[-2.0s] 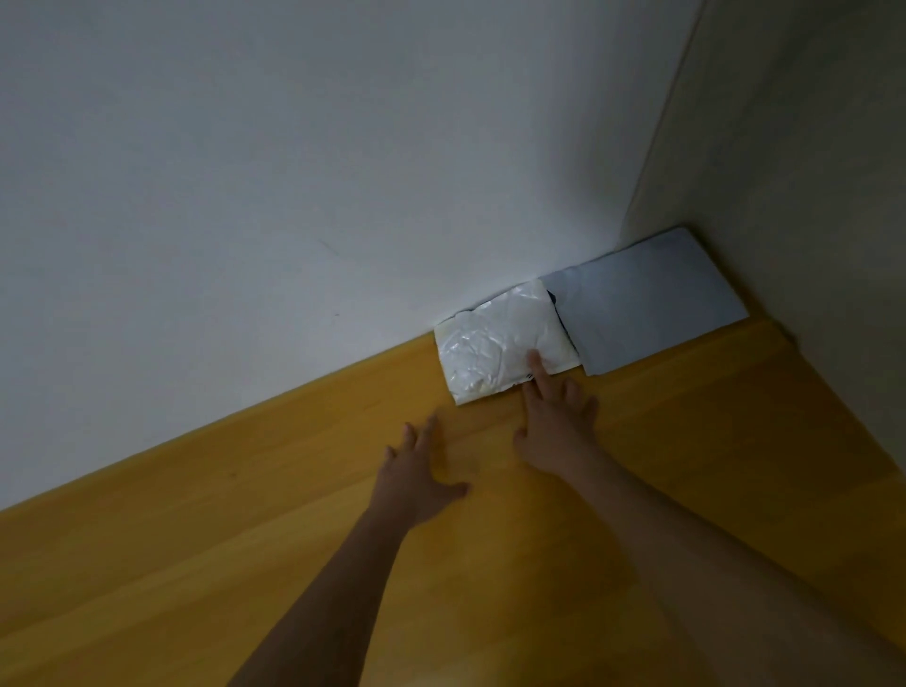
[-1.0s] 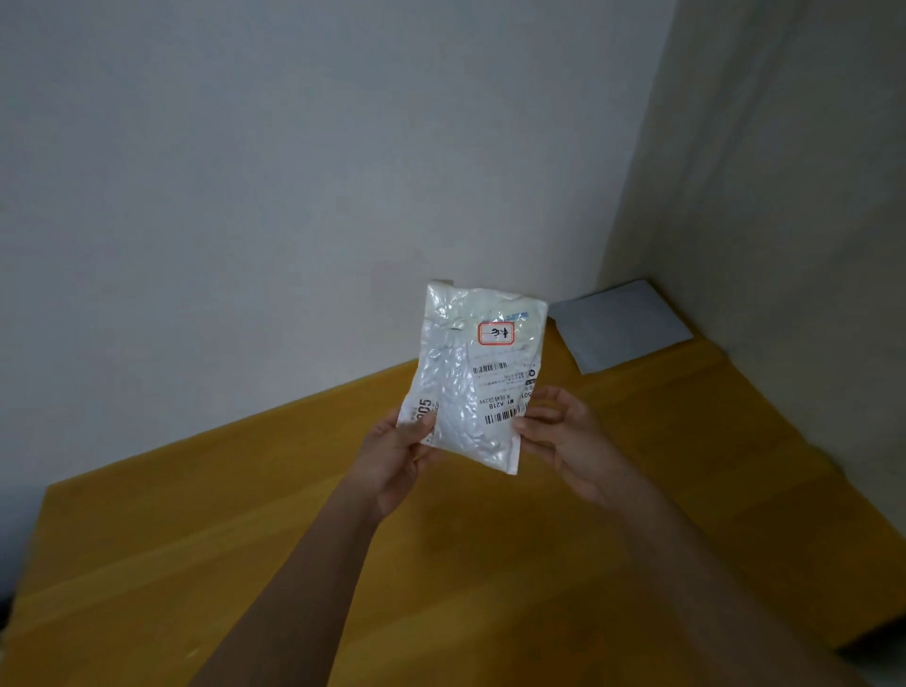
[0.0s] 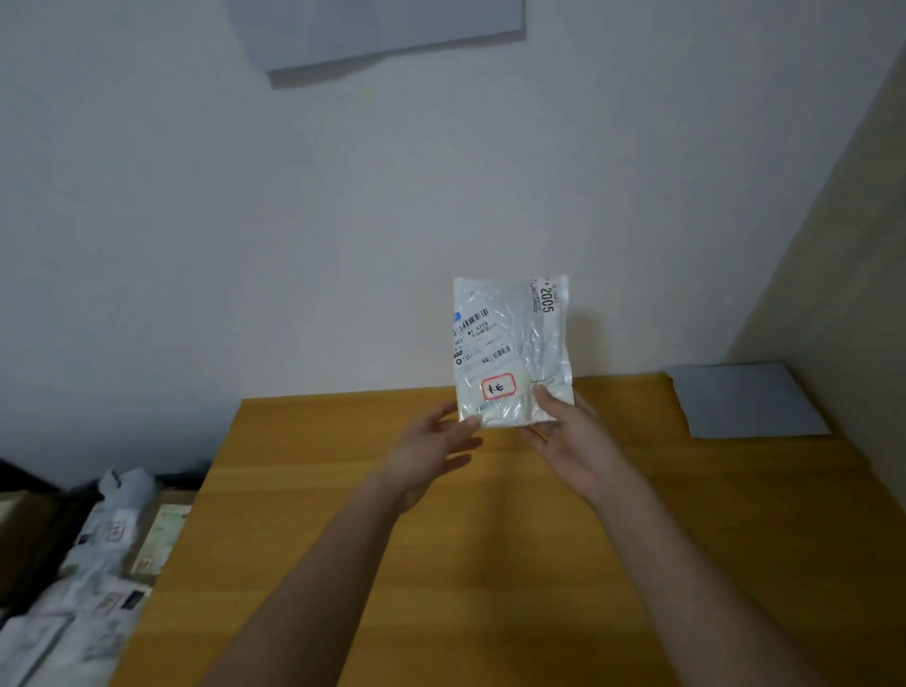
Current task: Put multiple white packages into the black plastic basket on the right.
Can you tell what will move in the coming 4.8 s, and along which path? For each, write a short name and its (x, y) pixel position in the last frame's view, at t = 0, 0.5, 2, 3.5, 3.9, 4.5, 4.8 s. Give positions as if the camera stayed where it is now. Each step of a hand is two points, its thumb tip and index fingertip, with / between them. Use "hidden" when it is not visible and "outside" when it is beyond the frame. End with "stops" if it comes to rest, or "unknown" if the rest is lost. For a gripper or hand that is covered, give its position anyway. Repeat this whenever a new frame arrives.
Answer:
white bubble mailer marked 2005: (511, 351) (495, 323) outside (50, 611) (56, 605) (51, 590) (51, 590)
left hand: (479, 419)/(473, 406) (458, 398)/(460, 370) outside (16, 665)/(46, 606) (14, 657)/(46, 601) (9, 597)/(44, 538) (77, 605)/(115, 534)
right hand: (529, 391)/(524, 375) (520, 373)/(509, 345) outside/(34, 664) (14, 676)/(40, 640) (7, 662)/(50, 619) (9, 620)/(59, 548) (75, 641)/(120, 565)

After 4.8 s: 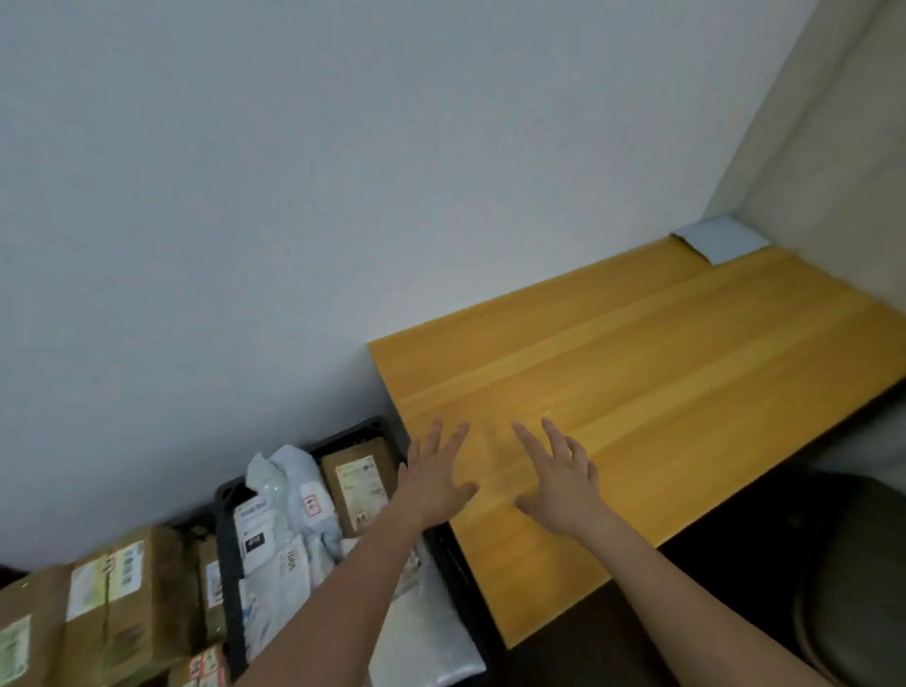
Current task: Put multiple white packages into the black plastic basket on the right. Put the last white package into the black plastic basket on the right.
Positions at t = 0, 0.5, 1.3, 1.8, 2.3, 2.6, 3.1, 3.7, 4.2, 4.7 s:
grey poly mailer labeled 060: (722, 238) (722, 238) (722, 238) (722, 238) (722, 238) (722, 238) (728, 241) (721, 230) (705, 265) (702, 183)
left hand: (478, 477)/(465, 416) (769, 422)/(750, 355) (813, 307)/(794, 264) (715, 282)/(693, 251) (683, 295)/(660, 271) (690, 297)/(662, 274) (682, 277)/(651, 273) (716, 229)/(697, 234) (697, 229)/(694, 231) (709, 182)/(698, 185)
right hand: (513, 491)/(517, 418) (836, 445)/(852, 371) (872, 332)/(894, 281) (774, 291)/(773, 254) (721, 281)/(714, 260) (705, 276)/(709, 258) (725, 242)/(718, 241) (806, 162)/(782, 167) (742, 234)/(728, 187) (751, 168)/(741, 164)

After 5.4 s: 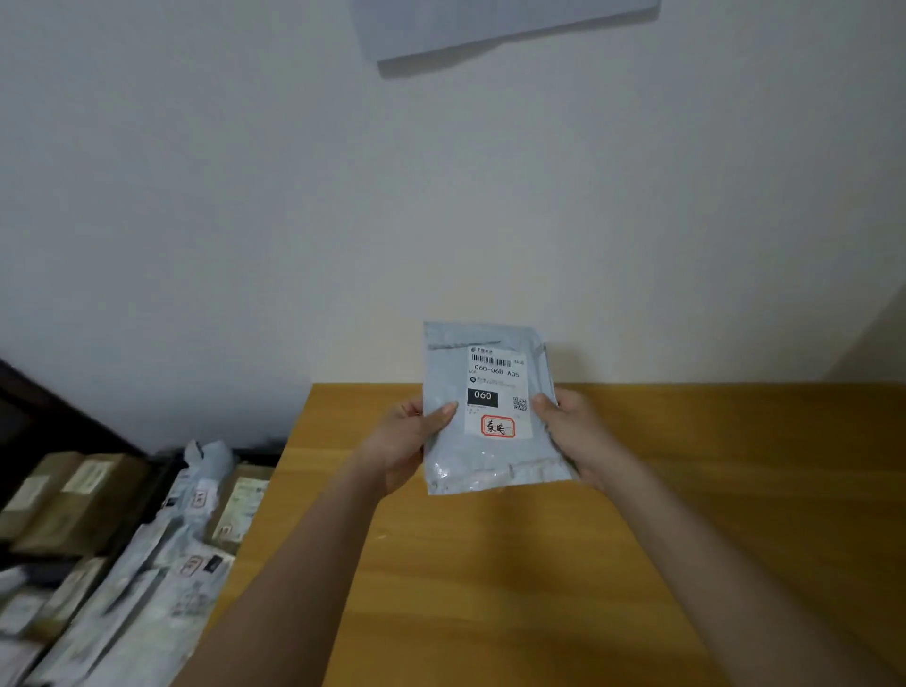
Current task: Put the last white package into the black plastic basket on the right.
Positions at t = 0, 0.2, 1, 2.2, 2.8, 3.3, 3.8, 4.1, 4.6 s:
grey poly mailer labeled 060: (494, 408) (429, 449) (123, 558) (71, 604) (115, 616) stops
left hand: (455, 413)/(467, 414) (391, 459)/(401, 458) outside (42, 601)/(70, 561) (113, 650)/(155, 567) (130, 650)/(172, 573) (140, 638)/(172, 575) (145, 639)/(177, 575) (140, 569)/(164, 543)
right hand: (534, 395)/(517, 399) (471, 431)/(458, 444) (145, 557)/(148, 540) (126, 602)/(177, 560) (127, 646)/(175, 567) (141, 653)/(185, 575) (144, 651)/(191, 579) (151, 651)/(192, 576) (175, 593)/(197, 557)

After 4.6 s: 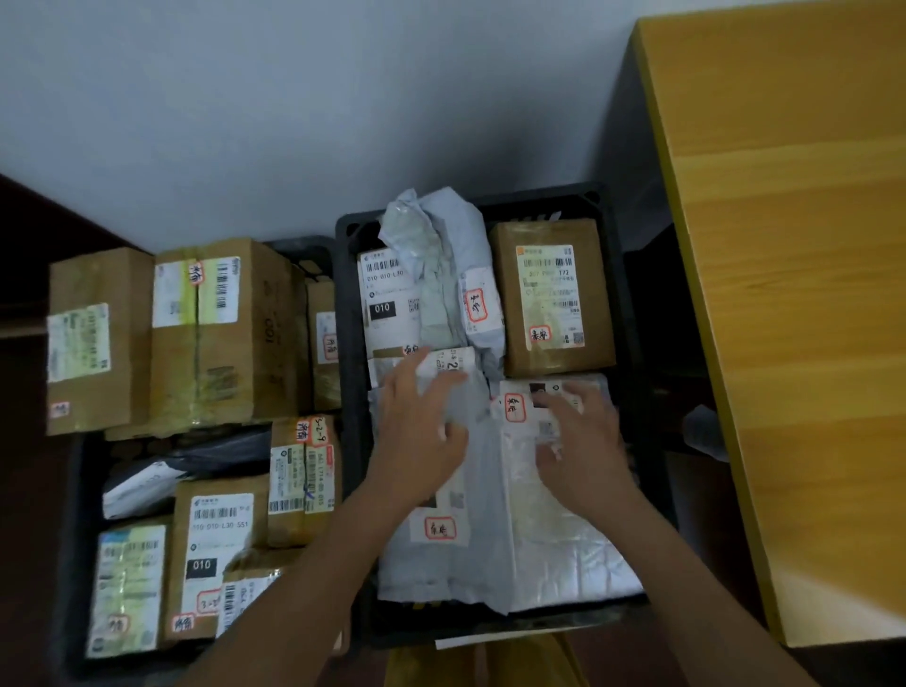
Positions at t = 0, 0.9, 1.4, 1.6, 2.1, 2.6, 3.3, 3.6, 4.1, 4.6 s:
small taped cardboard box with white label: (258, 595) (258, 595) (258, 595) (258, 595) (258, 595) (258, 595) (269, 610) (250, 626) (266, 614) (258, 620)
left hand: (458, 418)/(469, 371) (487, 281)/(470, 254) (471, 401)/(446, 356) (487, 410)/(455, 368) (471, 448)/(446, 405) (434, 469)/(435, 412) (246, 573)/(269, 514) (232, 586)/(241, 531) (235, 584)/(234, 529) (247, 588)/(255, 534)
right hand: (533, 439)/(530, 381) (488, 298)/(506, 244) (494, 436)/(511, 375) (496, 442)/(505, 392) (484, 490)/(503, 429) (483, 481)/(494, 429) (276, 557)/(293, 519) (224, 584)/(284, 551) (240, 613)/(277, 549) (237, 611)/(271, 550)

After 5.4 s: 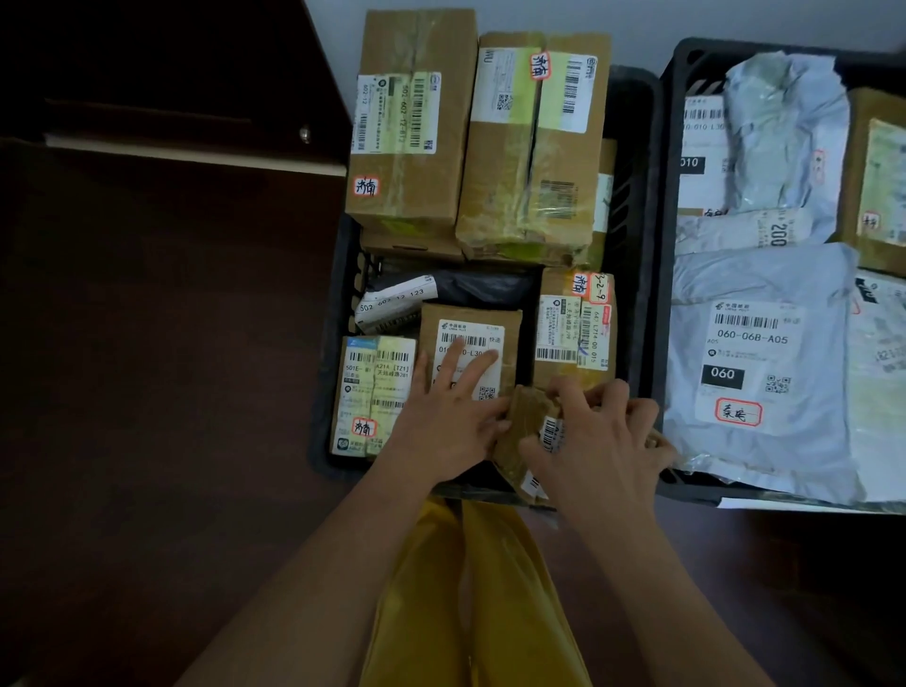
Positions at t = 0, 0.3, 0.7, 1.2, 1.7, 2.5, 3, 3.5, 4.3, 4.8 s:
small taped cardboard box with white label: (563, 450) (562, 451) (565, 448) (576, 443) (579, 440) (577, 450) stops
left hand: (510, 417)/(518, 395) (508, 413)/(518, 402) (498, 410)/(499, 373) (507, 455)/(522, 373) (515, 453)/(533, 373) (466, 330)/(453, 282) (469, 313)/(452, 281) (486, 237)/(464, 178) (501, 469)/(443, 372) (480, 482)/(503, 427)
right hand: (527, 435)/(557, 391) (521, 431)/(553, 388) (512, 417)/(549, 378) (533, 419)/(556, 392) (530, 394)/(550, 367) (498, 337)/(501, 277) (537, 306)/(532, 276) (536, 244)/(552, 190) (603, 407)/(629, 363) (612, 469)/(641, 428)

